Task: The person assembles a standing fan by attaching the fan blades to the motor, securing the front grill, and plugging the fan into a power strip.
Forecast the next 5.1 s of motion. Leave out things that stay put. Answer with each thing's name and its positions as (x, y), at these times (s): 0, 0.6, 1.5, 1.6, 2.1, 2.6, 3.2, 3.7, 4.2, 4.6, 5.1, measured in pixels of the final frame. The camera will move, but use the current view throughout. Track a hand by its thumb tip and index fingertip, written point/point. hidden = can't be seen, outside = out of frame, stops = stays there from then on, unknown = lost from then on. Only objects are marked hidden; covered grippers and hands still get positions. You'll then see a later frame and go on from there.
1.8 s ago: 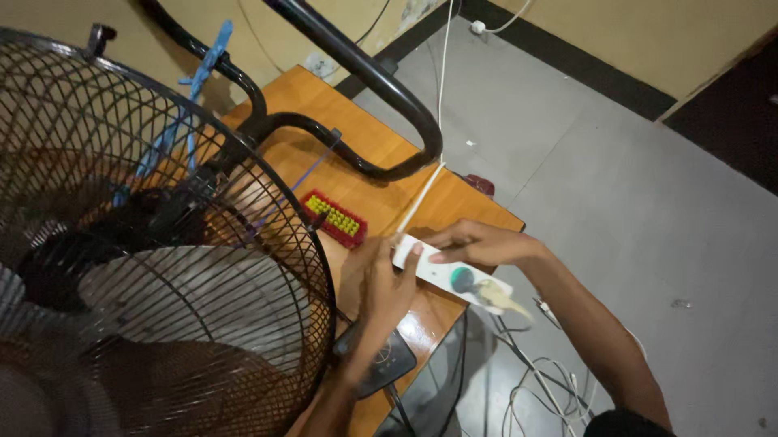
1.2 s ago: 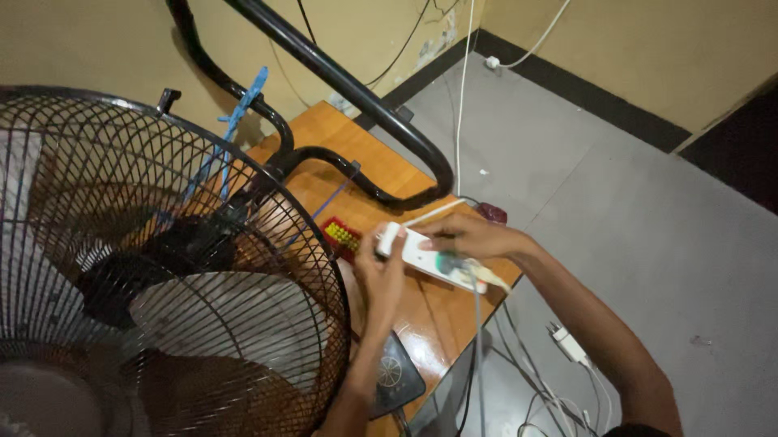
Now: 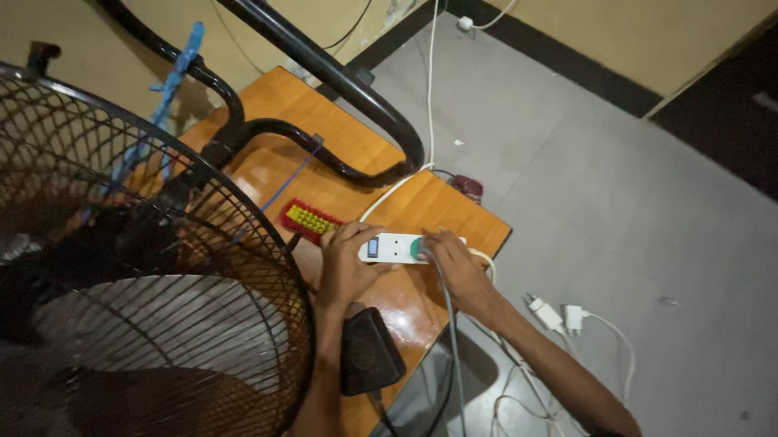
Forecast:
white power strip: (411, 249) (398, 257) (393, 263) (393, 262) (417, 256) (421, 253) (409, 247) stops
grey plug with cord: (429, 249) (420, 249) (402, 251) (400, 251) (404, 253) (392, 261) (392, 261) (392, 261) (392, 261) (392, 261) hidden
black wire front fan grill: (79, 328) (79, 328) (79, 328) (79, 328) (79, 328) (79, 328) (79, 328) (79, 328) (79, 328) (94, 333) (120, 322)
left hand: (397, 269)/(383, 231) (394, 275)/(387, 238) (400, 270)/(385, 236) (399, 272)/(387, 237) (394, 274)/(387, 239) (392, 275)/(384, 238) (363, 252)/(363, 220) (396, 155)/(395, 129) outside outside outside
right hand: (432, 263)/(425, 242) (429, 263)/(420, 242) (404, 271)/(400, 247) (400, 276)/(396, 247) (409, 263)/(402, 239) (455, 289)/(443, 237) (433, 283)/(431, 243) (436, 295)/(430, 241) (306, 218)/(298, 172) outside outside

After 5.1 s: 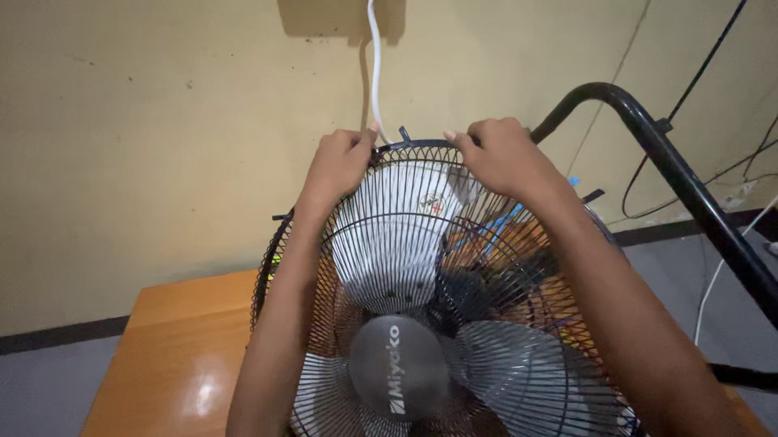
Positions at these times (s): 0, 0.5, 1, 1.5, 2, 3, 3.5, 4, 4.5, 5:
black wire front fan grill: (413, 340) (419, 343) (422, 346) (420, 346) (423, 350) (427, 347) (419, 347) (416, 339) (411, 352) (433, 321)
left hand: (373, 126)/(364, 154) (361, 136)/(361, 152) (366, 135)/(361, 159) (367, 146)/(369, 153) (366, 150)/(368, 159) (367, 146)/(367, 156) (363, 145)/(366, 156) (374, 143)/(389, 136) (383, 140)/(379, 146) (402, 133)/(395, 138)
right hand: (452, 134)/(477, 159) (448, 137)/(467, 153) (405, 141)/(405, 130) (418, 142)/(405, 128) (413, 146)/(394, 128) (415, 146)/(407, 129) (413, 140)/(394, 134) (419, 103)/(409, 112) (427, 138)/(422, 143) (496, 117)/(495, 112)

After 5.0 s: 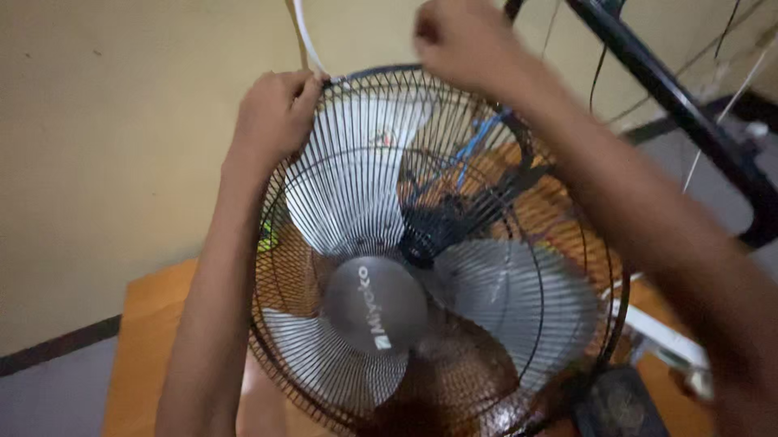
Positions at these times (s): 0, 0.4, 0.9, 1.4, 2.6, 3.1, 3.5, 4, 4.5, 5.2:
black wire front fan grill: (401, 279) (377, 283) (386, 276) (386, 277) (382, 284) (369, 293) (378, 289) (382, 285) (390, 281) (393, 274)
left hand: (320, 80)/(316, 89) (465, 60)/(442, 65) (469, 67)/(443, 81) (453, 53)/(440, 76) (454, 59)/(444, 70) (457, 61)/(436, 78) (453, 38)/(439, 73) (177, 203)/(174, 206) (186, 246)/(201, 245) (205, 282)/(212, 270)
right hand: (423, 46)/(422, 41) (515, 83)/(503, 101) (531, 90)/(509, 112) outside/(455, 63) (432, 13)/(442, 80) (424, 29)/(428, 78) (448, 48)/(466, 55) (391, 42)/(412, 37) (174, 189)/(192, 174) (211, 190)/(208, 191)

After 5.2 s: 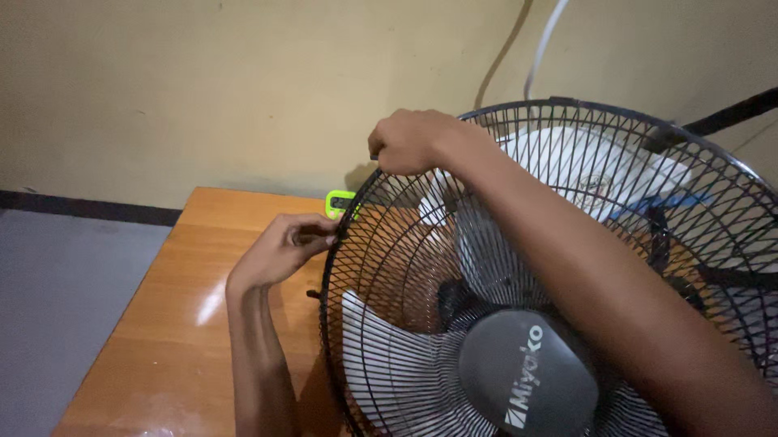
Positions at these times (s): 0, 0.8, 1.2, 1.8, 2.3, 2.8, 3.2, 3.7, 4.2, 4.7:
black wire front fan grill: (537, 334) (548, 339) (536, 340) (518, 358) stops
left hand: (334, 243)/(343, 233) (337, 232)/(341, 224) (338, 189)/(348, 177) (376, 203)/(365, 169) (553, 104)/(530, 109) (542, 102)/(519, 114) (539, 108)/(518, 120) (545, 106)/(524, 113) (535, 95)/(516, 111) (535, 100)/(498, 79)
right hand: (391, 160)/(379, 157) (388, 167)/(375, 174) (450, 97)/(433, 90) (542, 88)/(544, 103) (545, 103)/(532, 113) (542, 105)/(538, 117) (546, 106)/(545, 111) (544, 101)/(562, 115) (529, 108)/(514, 112) (535, 104)/(526, 115)

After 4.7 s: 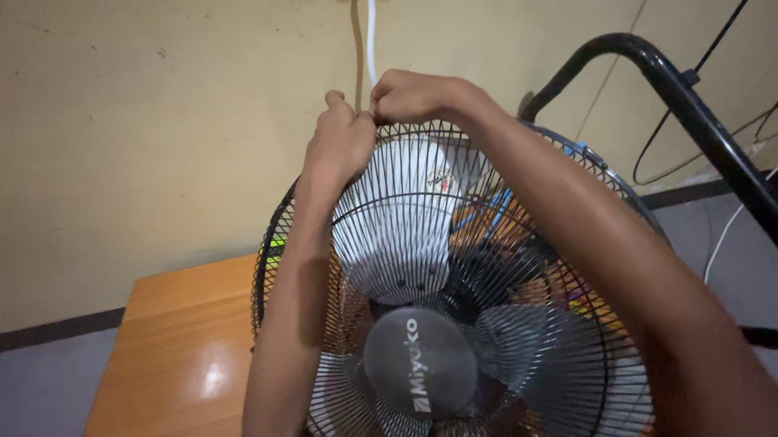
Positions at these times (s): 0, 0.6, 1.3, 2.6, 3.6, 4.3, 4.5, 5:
black wire front fan grill: (430, 330) (435, 335) (423, 327) (450, 311) (449, 307) (439, 311) (442, 308) (435, 301)
left hand: (363, 114)/(337, 104) (363, 121)/(347, 113) (372, 114)/(376, 109) (547, 111)/(533, 113) (555, 103)/(524, 115) (593, 124)/(555, 128) (588, 124)/(541, 133) (541, 127)/(513, 130)
right hand: (379, 115)/(379, 125) (376, 101)/(384, 121) (384, 95)/(401, 101) (560, 125)/(582, 151) (574, 156)/(581, 168) (604, 136)/(615, 163) (598, 155)/(608, 173) (742, 200)/(638, 198)

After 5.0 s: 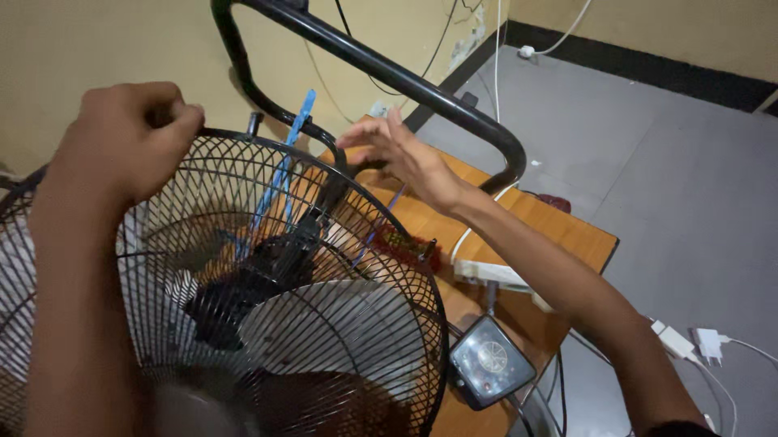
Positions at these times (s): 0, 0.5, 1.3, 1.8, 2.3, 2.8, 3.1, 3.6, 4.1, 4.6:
black wire front fan grill: (194, 364) (196, 355) (184, 371) (178, 378) (171, 390) (161, 395) (143, 406) (164, 376) (199, 354) (218, 340)
left hand: (192, 115)/(176, 129) (194, 115)/(179, 131) (195, 113)/(182, 118) (182, 91)/(184, 107) (178, 96)/(174, 116) outside outside outside outside outside
right hand: (394, 111)/(341, 142) (388, 108)/(334, 122) (381, 190)/(340, 158) (179, 52)/(206, 94) (182, 70)/(237, 103) (151, 81)/(197, 82) outside outside outside outside

